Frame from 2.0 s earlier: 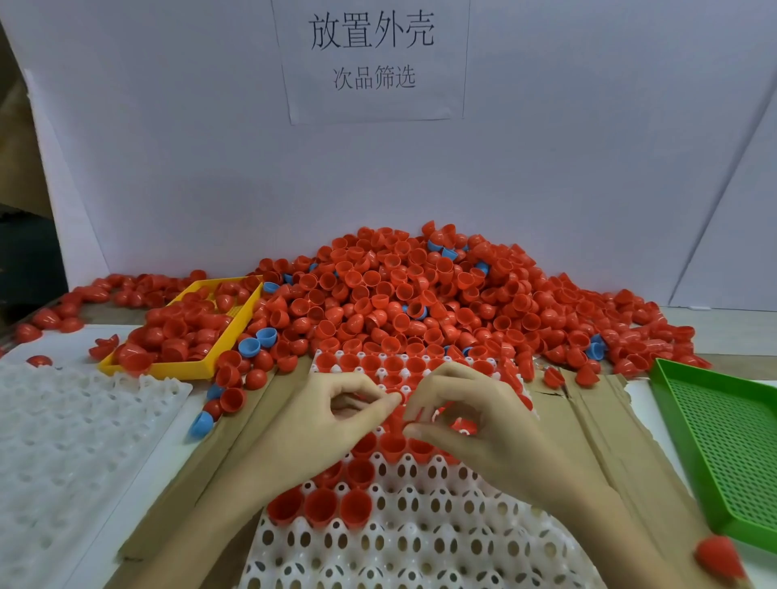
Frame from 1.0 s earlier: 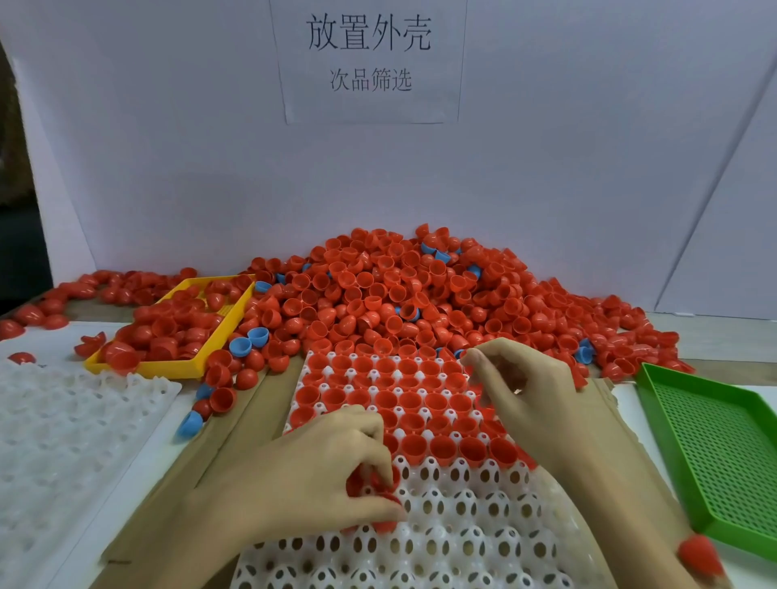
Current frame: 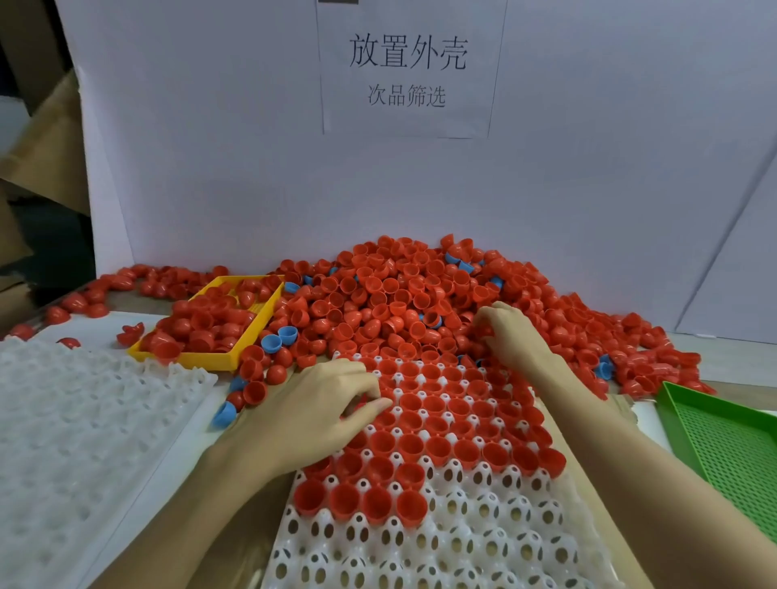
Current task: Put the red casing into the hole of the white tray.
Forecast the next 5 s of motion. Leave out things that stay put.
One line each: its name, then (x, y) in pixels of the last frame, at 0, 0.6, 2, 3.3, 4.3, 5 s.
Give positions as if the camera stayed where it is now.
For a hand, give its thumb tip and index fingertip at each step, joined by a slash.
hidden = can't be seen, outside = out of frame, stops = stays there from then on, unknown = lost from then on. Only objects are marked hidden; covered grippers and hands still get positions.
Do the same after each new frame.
red plastic casing: hidden (516, 327) (439, 443) (447, 495) stops
red plastic casing: hidden hidden hidden hidden (494, 397) (460, 441)
left hand: (390, 399)/(372, 414) (395, 401)/(382, 414) (437, 437)/(434, 423) (429, 433)/(405, 448) (447, 433)/(466, 393) (452, 435)/(462, 424)
right hand: (490, 338)/(479, 327) (535, 317)/(526, 307) (449, 426)/(451, 444) (565, 395)/(528, 368) (487, 381)/(486, 396) (451, 418)/(454, 437)

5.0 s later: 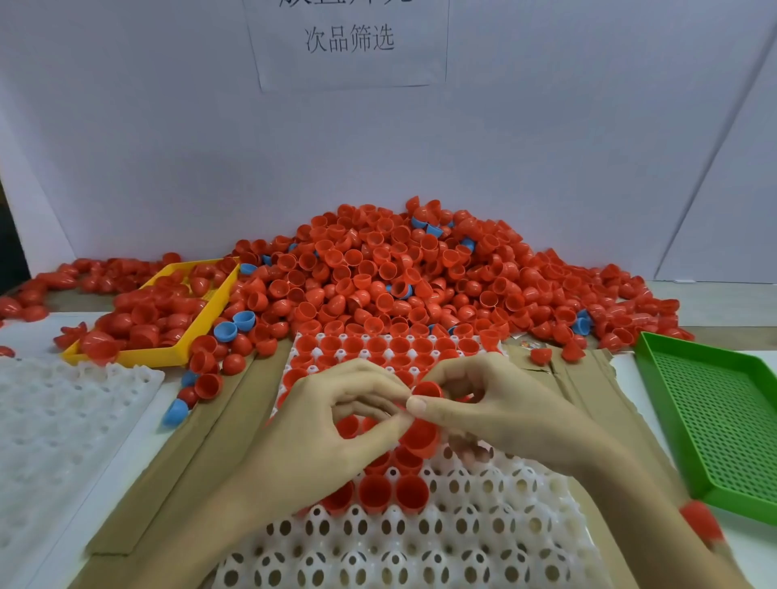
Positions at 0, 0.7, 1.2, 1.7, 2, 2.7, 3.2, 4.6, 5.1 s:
red plastic casing: (422, 419) (440, 473) (443, 470) stops
red plastic casing: hidden hidden hidden hidden hidden (485, 295) (475, 318) (481, 482) (477, 470)
left hand: (410, 415)/(420, 402) (450, 485)/(451, 469) unknown
right hand: (405, 398)/(414, 415) (474, 320)/(447, 340) (464, 332)/(438, 341) (507, 310)/(534, 280) (518, 305)/(490, 270) (501, 304)/(499, 298) (485, 321)/(485, 326) (474, 483)/(469, 461) (477, 473)/(466, 453)

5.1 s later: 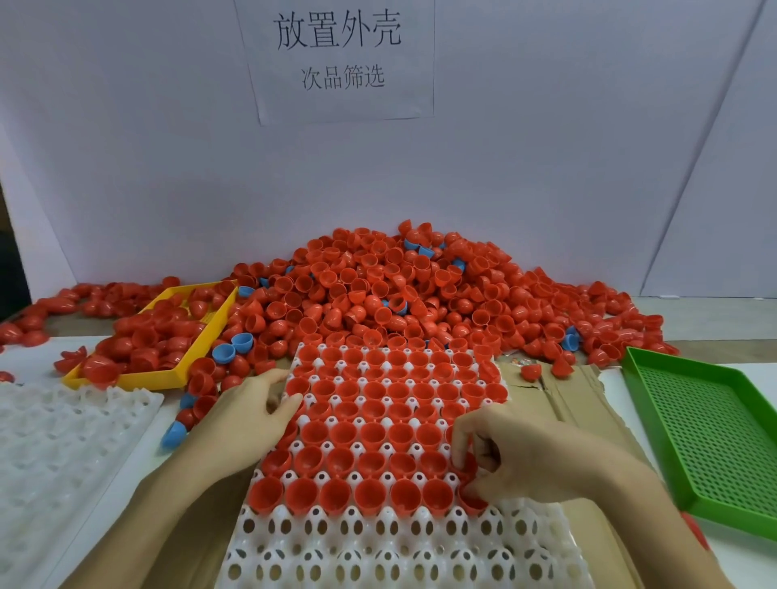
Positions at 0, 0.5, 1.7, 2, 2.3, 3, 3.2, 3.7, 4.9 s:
red plastic casing: hidden hidden (395, 307) (426, 310) (449, 358) (443, 384) (450, 393) (513, 477) (508, 475)
left hand: (302, 387)/(303, 365) (302, 380)/(303, 358) (280, 361)/(281, 362) (288, 361)/(290, 361) (318, 383)/(325, 370) (426, 386)/(445, 361) (447, 390)/(455, 380) (512, 459)/(521, 457) (300, 368)/(307, 371)
right hand: (470, 489)/(459, 469) (472, 486)/(465, 463) (393, 316)/(393, 294) (430, 318)/(434, 296) (460, 362)/(454, 346) (455, 383)/(442, 354) (456, 386)/(441, 354) (545, 338)/(528, 316) (529, 351)/(538, 326)

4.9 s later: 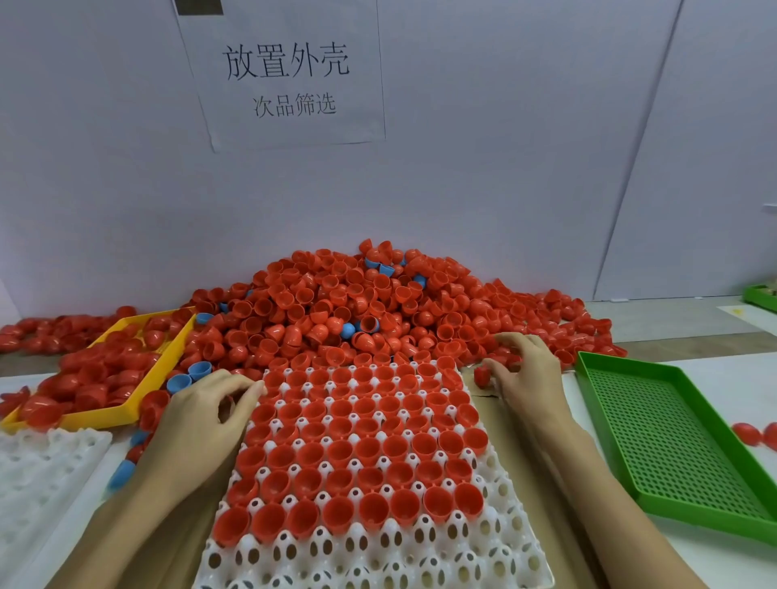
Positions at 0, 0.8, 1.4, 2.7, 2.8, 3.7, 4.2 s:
red plastic casing: (498, 357) (417, 390) (415, 456) (496, 485) stops
left hand: (256, 395)/(263, 397) (325, 413)/(338, 384) (367, 434)/(388, 397) (262, 400)/(255, 390) (260, 399)/(253, 391) (235, 392)/(235, 404) (229, 385)/(230, 394)
right hand: (486, 361)/(494, 337) (413, 405)/(406, 376) (411, 452)/(406, 443) (487, 488)/(486, 479) (482, 494)/(485, 481) (448, 326)/(408, 287) (444, 316)/(442, 294)

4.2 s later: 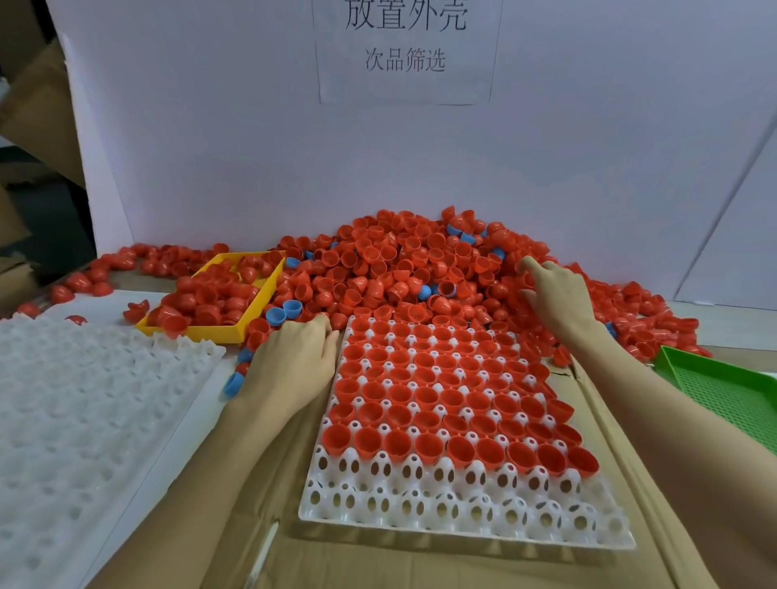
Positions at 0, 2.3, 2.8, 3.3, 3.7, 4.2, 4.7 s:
red plastic casing: (522, 282) (343, 452) (335, 471) (327, 490) stops
red plastic casing: hidden hidden hidden hidden hidden (466, 291) (443, 295)
left hand: (331, 322)/(327, 331) (341, 456)/(356, 445) unknown
right hand: (525, 291)/(526, 268) (503, 303)/(479, 325) (504, 305)/(480, 327) (507, 306)/(485, 330) (481, 312)/(459, 300) (470, 298)/(468, 280) (436, 321)/(457, 265)

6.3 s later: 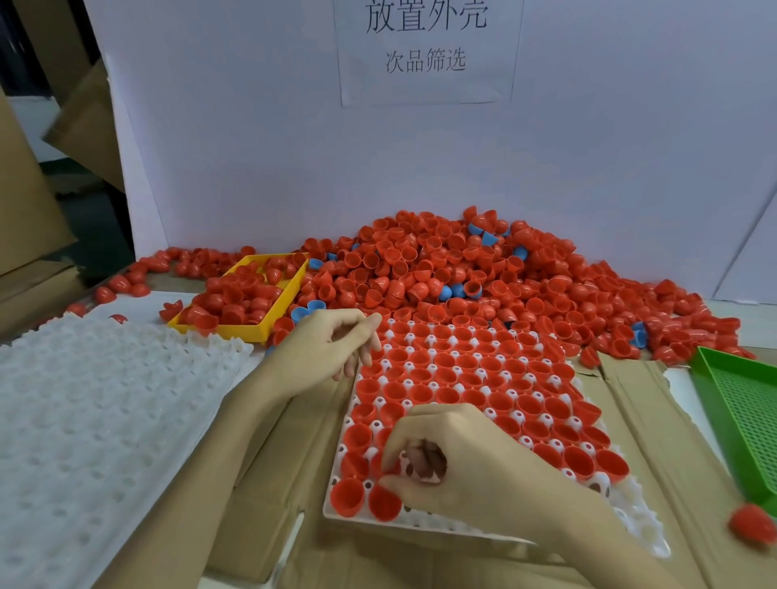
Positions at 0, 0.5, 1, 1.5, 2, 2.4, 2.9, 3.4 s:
red plastic casing: hidden hidden hidden hidden (539, 306) (530, 295) (554, 296) (469, 316)

